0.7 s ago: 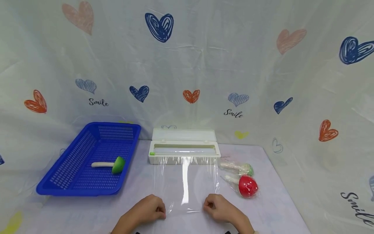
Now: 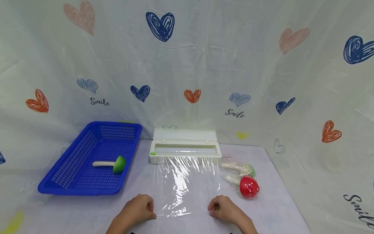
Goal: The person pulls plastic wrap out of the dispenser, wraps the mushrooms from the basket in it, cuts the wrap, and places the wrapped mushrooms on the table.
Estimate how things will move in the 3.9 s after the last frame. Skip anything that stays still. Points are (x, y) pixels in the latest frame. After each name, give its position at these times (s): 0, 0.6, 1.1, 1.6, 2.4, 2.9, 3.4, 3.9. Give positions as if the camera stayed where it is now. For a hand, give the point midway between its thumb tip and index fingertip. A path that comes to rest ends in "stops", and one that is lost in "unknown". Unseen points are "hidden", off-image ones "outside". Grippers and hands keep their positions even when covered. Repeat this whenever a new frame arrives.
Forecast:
green-capped toy mushroom: (114, 164) (114, 164) (114, 164) (114, 164) (115, 163) (116, 157) (117, 147) (131, 142)
left hand: (150, 218) (147, 200) (120, 168) (107, 155) (105, 164) (104, 159) (104, 150) (119, 144)
right hand: (209, 217) (210, 196) stops

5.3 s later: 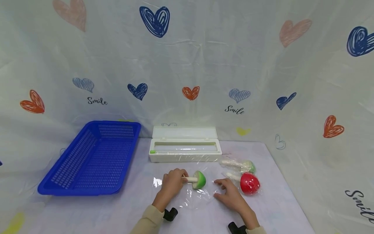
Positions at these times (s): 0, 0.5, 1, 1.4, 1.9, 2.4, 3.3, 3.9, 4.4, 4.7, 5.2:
green-capped toy mushroom: (194, 180) (194, 178) (194, 178) (194, 180) (191, 180) (188, 179) (187, 179) (187, 179) (188, 177) (187, 177) (188, 171)
sheet of clear plastic wrap: (188, 189) (190, 187) (190, 186) (190, 181) (187, 181) (182, 180) (179, 183) (181, 178) (184, 175) (184, 174) (186, 169)
left hand: (185, 181) (186, 179) (186, 181) (186, 184) (183, 183) (157, 217) (153, 214) (157, 184) (170, 169) (174, 180) (174, 175)
right hand: (213, 192) (215, 195) (223, 201) (208, 179) (193, 174) (192, 174) (191, 175) (190, 175) (190, 174) (190, 173) (196, 173)

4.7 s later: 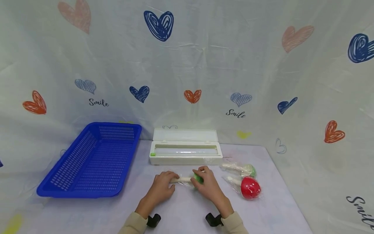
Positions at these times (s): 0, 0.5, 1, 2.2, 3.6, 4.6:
green-capped toy mushroom: (187, 180) (189, 175) (186, 167) (188, 176) (197, 175) (185, 175)
sheet of clear plastic wrap: (185, 177) (187, 172) (185, 167) (188, 168) (192, 168) (184, 173)
left hand: (175, 183) (174, 178) (174, 172) (175, 174) (178, 174) (172, 183)
right hand: (191, 176) (196, 177) (194, 169) (197, 170) (201, 172) (192, 175)

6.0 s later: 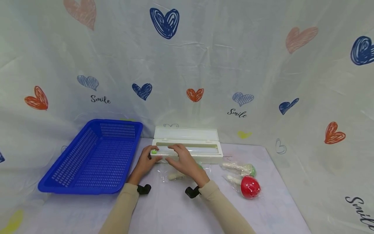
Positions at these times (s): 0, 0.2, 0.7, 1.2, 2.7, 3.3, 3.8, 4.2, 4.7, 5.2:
small green slide cutter: (154, 152) (154, 152) (154, 152) (155, 153) (168, 153) (168, 153) (174, 153) (184, 153) (188, 153) (201, 153)
right hand: (165, 154) (159, 152) (153, 152) (152, 153) (167, 155) (166, 154) (172, 155) (182, 155) (186, 156) (199, 156)

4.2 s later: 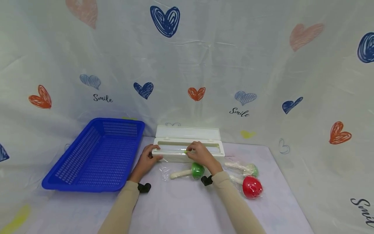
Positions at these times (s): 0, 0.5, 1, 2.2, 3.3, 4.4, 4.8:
small green slide cutter: (186, 152) (190, 152) (202, 152) (217, 154) hidden (221, 153) (221, 153)
left hand: (158, 153) (158, 154) (158, 154) (158, 154) (150, 148) (174, 177) (171, 178)
right hand: (184, 154) (188, 155) (201, 155) (215, 155) (210, 154) (191, 169) (194, 171)

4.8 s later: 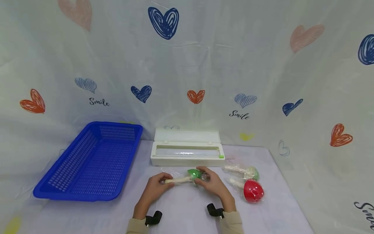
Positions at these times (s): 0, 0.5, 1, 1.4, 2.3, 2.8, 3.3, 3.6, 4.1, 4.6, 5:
left hand: (171, 183) (169, 181) (167, 177) stops

